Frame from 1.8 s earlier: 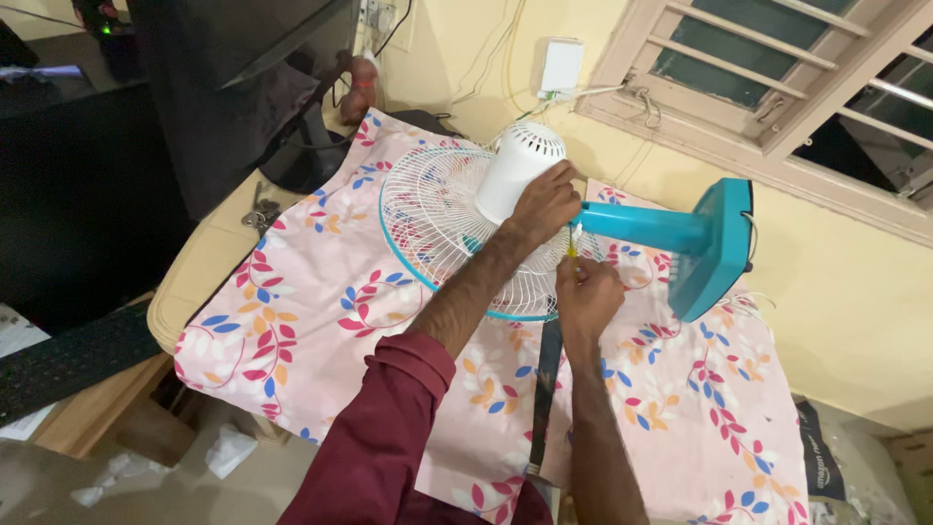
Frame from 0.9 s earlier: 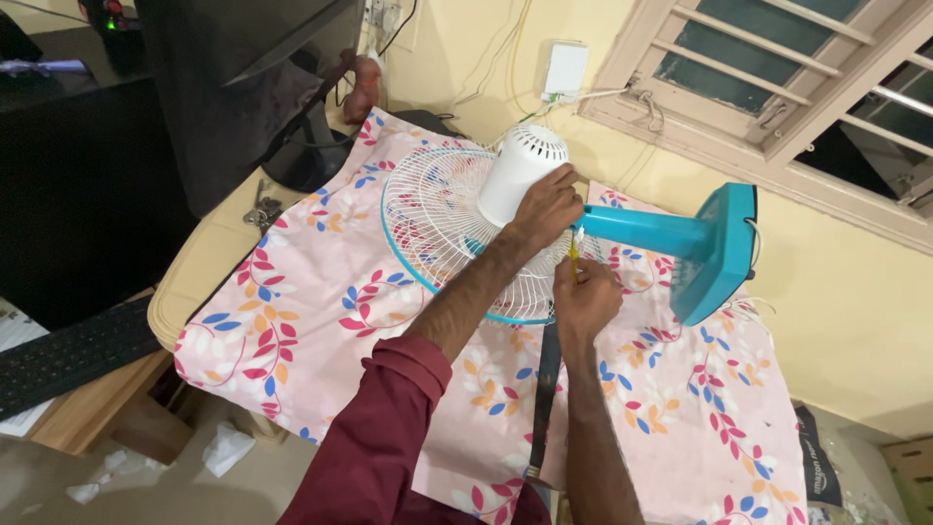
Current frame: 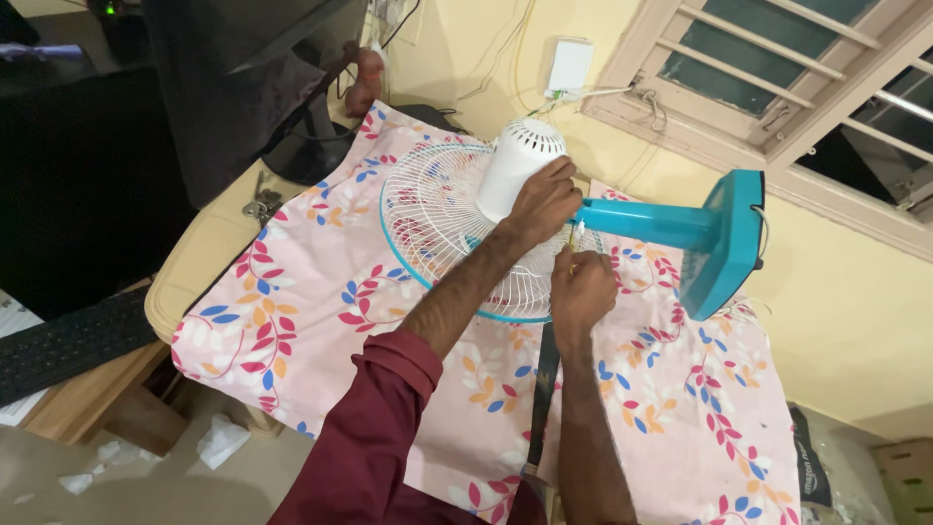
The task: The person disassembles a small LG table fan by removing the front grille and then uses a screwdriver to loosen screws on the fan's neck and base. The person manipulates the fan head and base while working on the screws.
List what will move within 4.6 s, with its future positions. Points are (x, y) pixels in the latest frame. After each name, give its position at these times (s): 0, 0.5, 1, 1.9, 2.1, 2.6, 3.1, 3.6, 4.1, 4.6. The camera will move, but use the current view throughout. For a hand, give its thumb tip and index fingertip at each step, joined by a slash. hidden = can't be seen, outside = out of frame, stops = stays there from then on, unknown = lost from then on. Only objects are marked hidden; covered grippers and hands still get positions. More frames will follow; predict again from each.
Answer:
yellow-handled screwdriver: (569, 245) (571, 246) (576, 262) (578, 254) (578, 259) (570, 251) (573, 247) (571, 248) (575, 243) (575, 239)
right hand: (566, 249)/(571, 263) (564, 251)/(574, 262) (580, 278)/(583, 262) (580, 270)/(587, 263) (574, 265)/(586, 265) (566, 260)/(576, 263) (567, 256)/(579, 258) (563, 261)/(578, 256) (565, 254)/(583, 246) (569, 246)/(581, 251)

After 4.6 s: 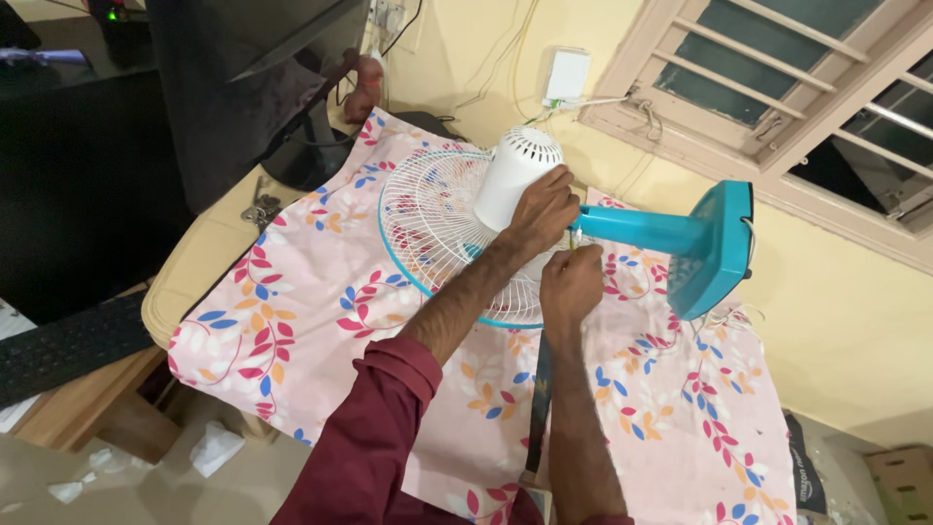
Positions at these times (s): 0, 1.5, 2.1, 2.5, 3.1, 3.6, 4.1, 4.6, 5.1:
right hand: (566, 253)/(578, 258) (562, 239)/(579, 238) (566, 252)/(582, 247) (577, 262)/(588, 250) (565, 259)/(573, 263) (568, 258)/(574, 260) (568, 257)/(577, 259) (563, 262)/(572, 248) (568, 245)/(585, 241)

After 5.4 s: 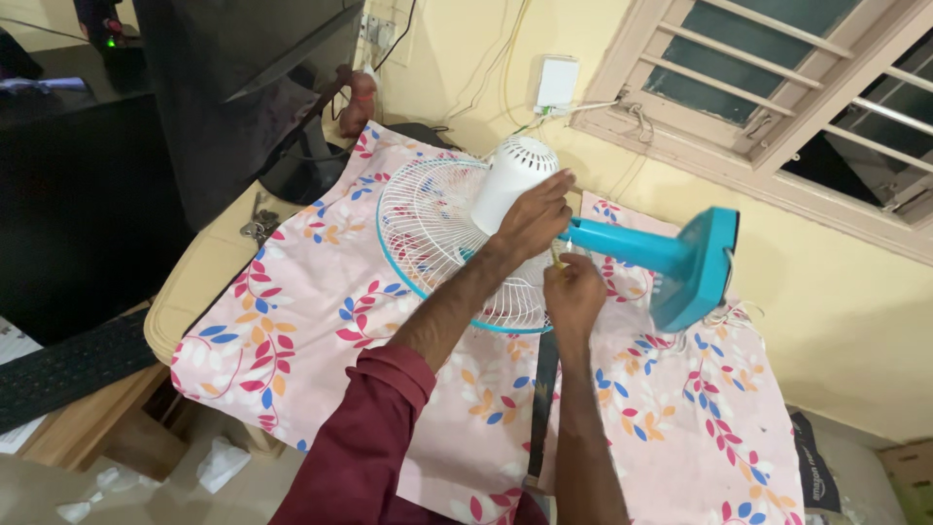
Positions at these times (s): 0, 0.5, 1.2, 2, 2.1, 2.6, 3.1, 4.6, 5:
yellow-handled screwdriver: (557, 260) (587, 279) (613, 237) (615, 203) (616, 209) (634, 227) (612, 261) (568, 267) (584, 263)
left hand: (557, 219)/(556, 213) (551, 227)/(559, 213) (547, 213)/(563, 199) (520, 243)/(556, 199) (525, 244)/(561, 205) (539, 233)/(573, 217) (550, 231)/(580, 218) (556, 223)/(560, 210) (551, 231)/(561, 218)
right hand: (555, 268)/(564, 260) (584, 284)/(593, 270) (622, 240)/(624, 238) (627, 242)/(630, 216) (622, 246)/(629, 220) (609, 245)/(623, 230) (605, 265)/(598, 264) (567, 275)/(576, 277) (583, 287)/(594, 261)

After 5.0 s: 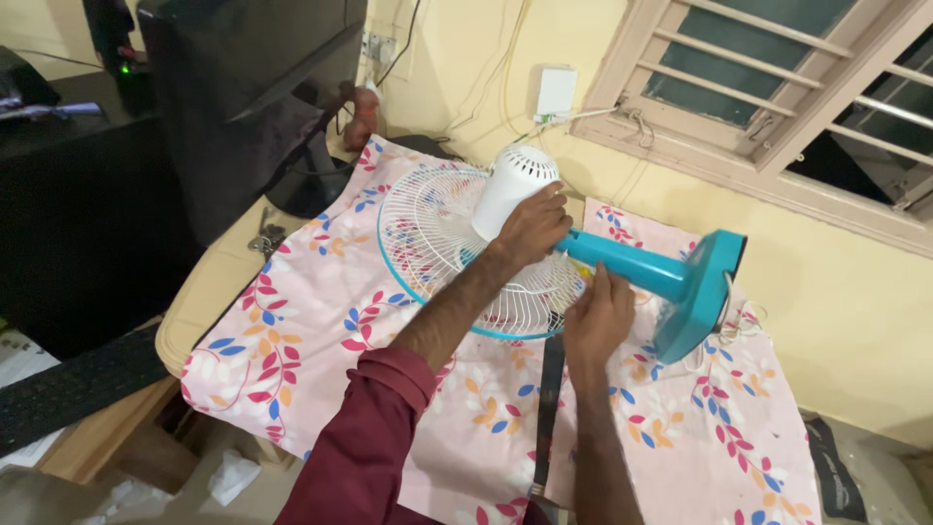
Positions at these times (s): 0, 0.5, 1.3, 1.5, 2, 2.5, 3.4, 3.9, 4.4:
teal and white table fan: (501, 206) (503, 214) (510, 216) (515, 212) (509, 198) (497, 237) (490, 223) stops
yellow-handled screwdriver: (585, 270) (584, 273) (586, 252) (591, 246) (596, 231) (590, 252) (599, 274) (590, 274) (579, 285)
left hand: (552, 238)/(561, 225) (530, 315)/(537, 256) (499, 321)/(527, 297) (498, 317)/(525, 296) (476, 290)/(516, 269) (484, 359)/(522, 336) (542, 256)/(558, 253) (550, 248)/(561, 242) (550, 249)/(563, 241)
right hand: (585, 294)/(595, 267) (589, 286)/(591, 268) (596, 264)/(595, 245) (599, 255)/(601, 237) (594, 255)/(603, 221) (586, 274)/(592, 244) (583, 275)/(600, 271) (584, 277)/(585, 282) (587, 296)/(584, 285)

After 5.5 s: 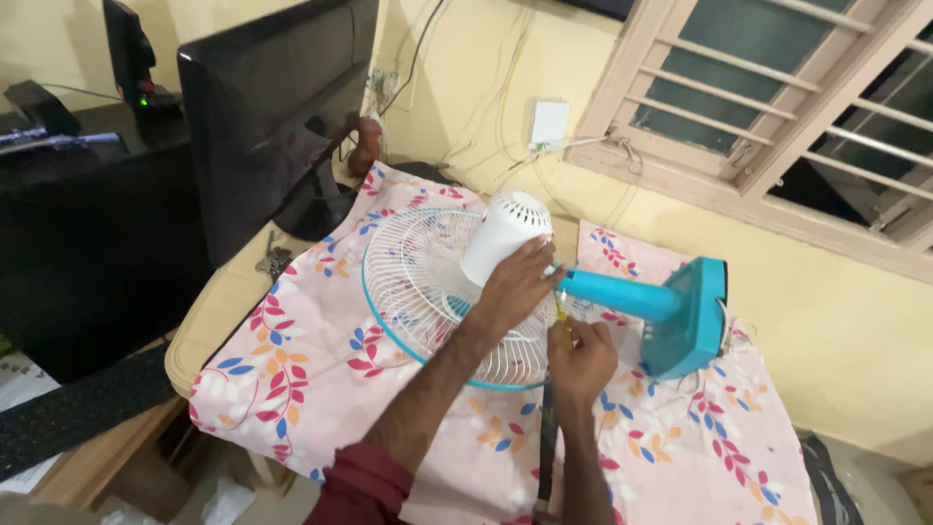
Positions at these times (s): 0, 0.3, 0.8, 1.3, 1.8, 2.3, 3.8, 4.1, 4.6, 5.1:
left hand: (550, 279)/(561, 265) (548, 278)/(565, 266) (547, 275)/(566, 262) (548, 275)/(569, 262) (548, 274)/(569, 261) (547, 275)/(568, 261) (553, 274)/(570, 261) (553, 274)/(572, 261) (541, 274)/(574, 264) (486, 290)/(482, 211)

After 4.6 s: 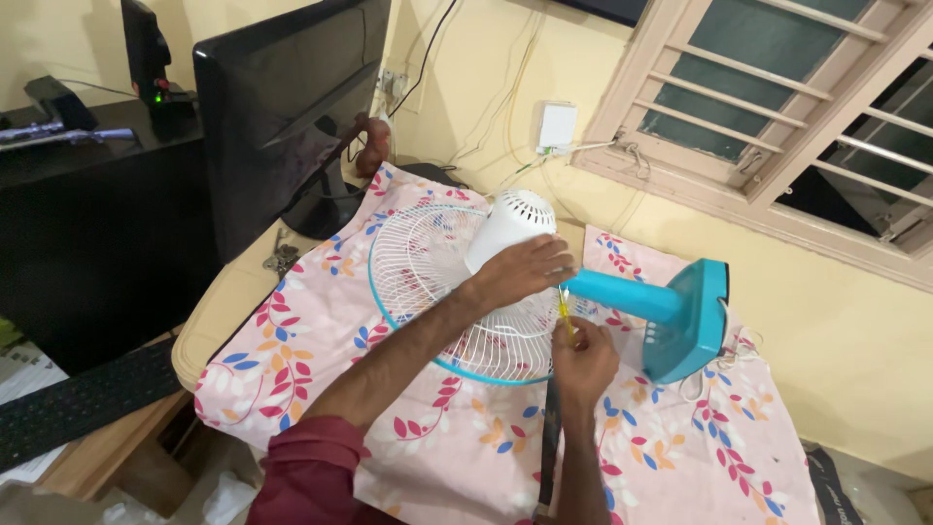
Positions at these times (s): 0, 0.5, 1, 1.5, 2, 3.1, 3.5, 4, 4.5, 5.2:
teal and white table fan: (496, 245) (505, 257) (502, 259) (499, 260) stops
yellow-handled screwdriver: (564, 311) (575, 317) (566, 319) (581, 322) (593, 338) (599, 281) (586, 300) (579, 334) (574, 331) (566, 327)
left hand: (547, 276)/(581, 265) (492, 290)/(489, 212) (454, 379)/(456, 314) (434, 372)/(450, 333) (421, 366)/(443, 343) (447, 378)/(472, 360) (471, 417)/(471, 360) (492, 291)/(465, 228) (484, 290)/(459, 236) (485, 289)/(457, 237)
right hand: (561, 325)/(573, 320) (578, 332)/(581, 325) (569, 329)/(570, 326) (582, 333)/(584, 331) (583, 334)/(598, 326) (589, 292)/(598, 272) (584, 310)/(588, 296) (572, 328)/(583, 322) (583, 347)/(588, 328) (570, 344)/(576, 336)

